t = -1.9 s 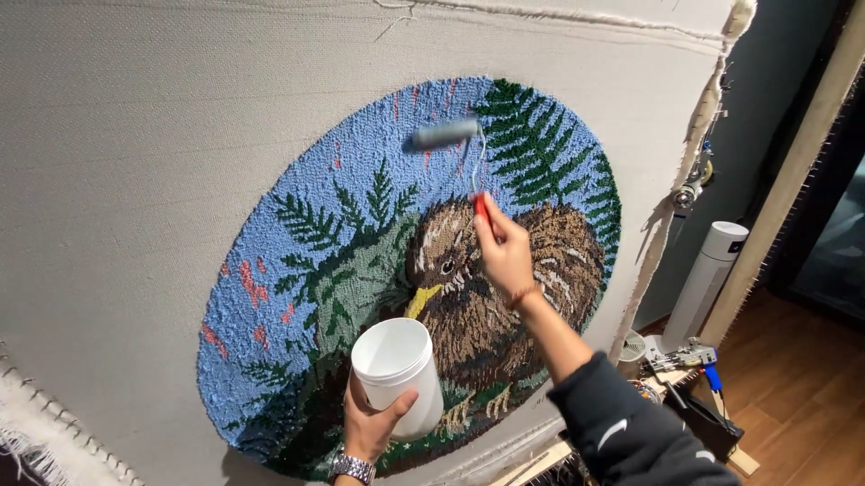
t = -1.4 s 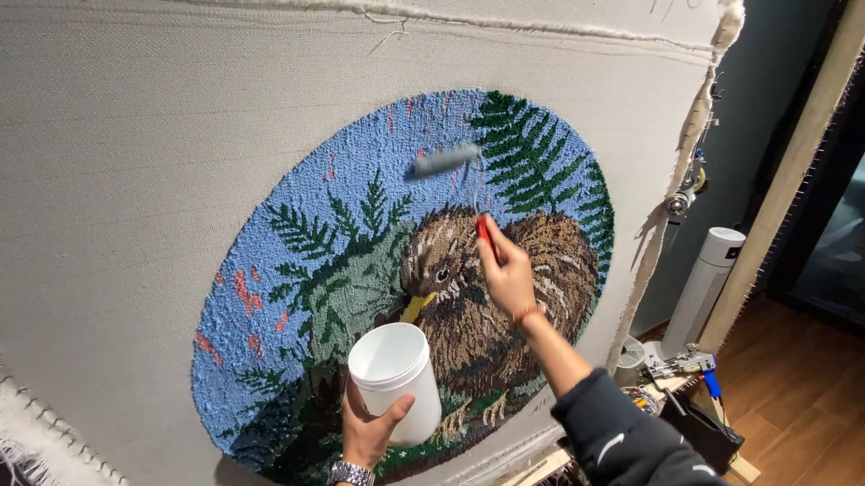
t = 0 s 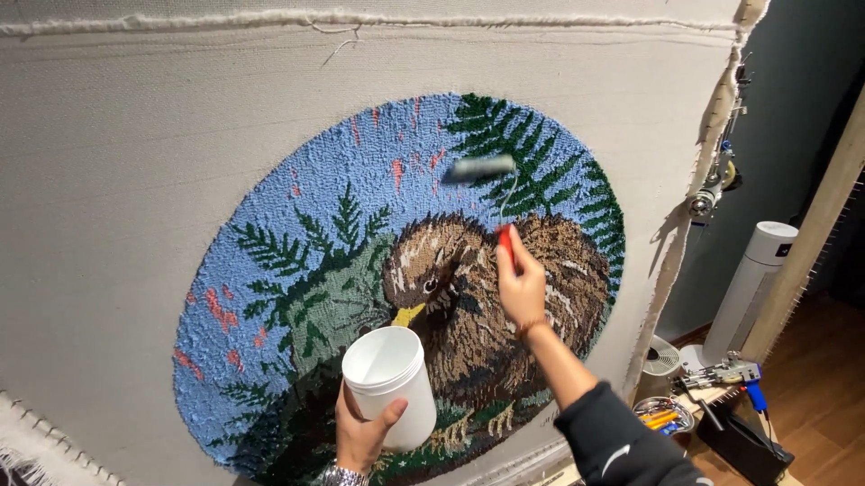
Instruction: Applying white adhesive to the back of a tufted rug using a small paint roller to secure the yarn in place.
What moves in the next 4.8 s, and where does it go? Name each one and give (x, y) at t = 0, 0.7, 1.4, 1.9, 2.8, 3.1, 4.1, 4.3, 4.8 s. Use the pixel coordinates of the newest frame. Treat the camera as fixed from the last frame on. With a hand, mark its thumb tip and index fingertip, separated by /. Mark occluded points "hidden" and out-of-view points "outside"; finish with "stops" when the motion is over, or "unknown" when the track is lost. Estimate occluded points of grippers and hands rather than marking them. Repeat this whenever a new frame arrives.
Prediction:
small paint roller with red handle: (503, 200) (504, 240) (500, 239) (504, 214) (522, 235) (514, 218) (543, 222) (542, 233) (532, 227)
white plastic adhesive jar: (389, 386) (436, 371) (422, 378) (425, 380) (421, 380) (437, 374) (444, 379) stops
left hand: (401, 402)/(365, 359) (451, 386)/(410, 342) (439, 392)/(394, 355) (444, 394)/(396, 358) (438, 395)/(390, 357) (453, 387)/(406, 349) (461, 392)/(414, 355) stops
right hand: (499, 252)/(506, 227) (508, 292)/(512, 269) (502, 293)/(507, 268) (505, 269)/(510, 244) (546, 287)/(543, 259) (560, 257)/(545, 227) (589, 257)/(571, 230) (575, 276)/(567, 249) (551, 271)/(549, 246)

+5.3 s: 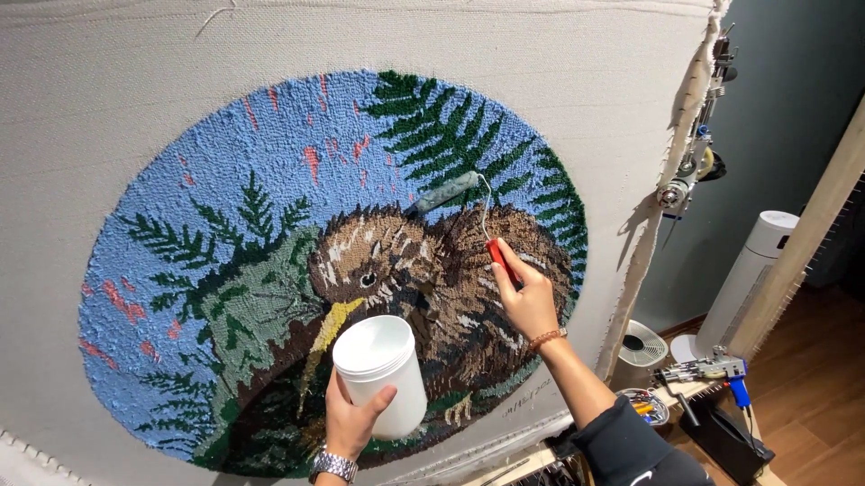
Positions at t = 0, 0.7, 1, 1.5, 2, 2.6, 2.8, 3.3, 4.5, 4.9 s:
small paint roller with red handle: (481, 216) (485, 295) (481, 229) (473, 299) (470, 334) (464, 308) (464, 363) (459, 359) (454, 427) (456, 434)
white plastic adhesive jar: (381, 375) (376, 385) (379, 386) (369, 389) (357, 394) (355, 408) (344, 422) (344, 416) (321, 442) (333, 441)
left hand: (393, 391)/(357, 348) (386, 399)/(351, 358) (391, 402)/(355, 358) (383, 403)/(341, 361) (372, 409)/(326, 370) (380, 422)/(324, 393) (369, 431)/(310, 406) (367, 424)/(318, 399) (337, 462)/(292, 425) (357, 468)/(308, 432)
right hand: (493, 269)/(498, 241) (492, 345)/(497, 320) (483, 285)/(491, 259) (480, 348)/(483, 323) (478, 383)/(480, 358) (464, 360)/(469, 335) (469, 412)/(473, 390) (463, 408)/(467, 385) (460, 450)/(463, 442) (458, 461)/(461, 448)

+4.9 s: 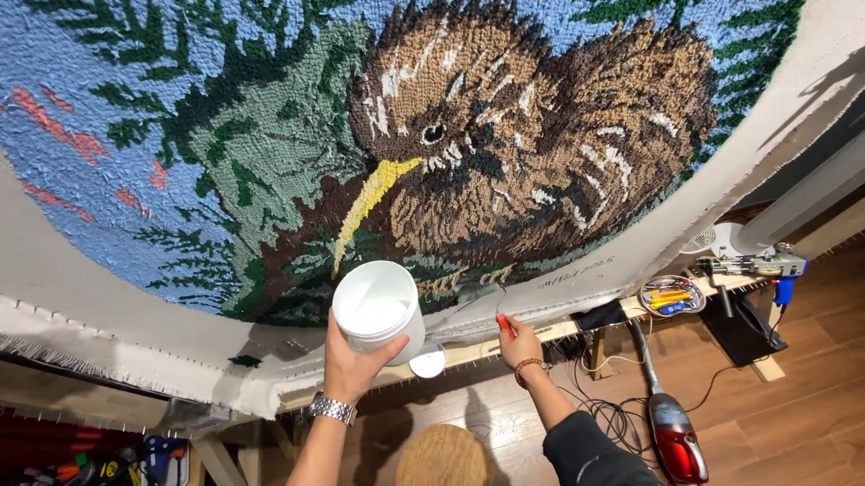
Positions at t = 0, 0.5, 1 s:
small paint roller with red handle: (496, 305) (508, 255) (510, 311)
left hand: (408, 343)/(351, 299) (424, 347)/(369, 298) (407, 351)/(355, 297)
right hand: (497, 331)/(499, 317) (515, 299)/(519, 280) (519, 340)/(521, 327)

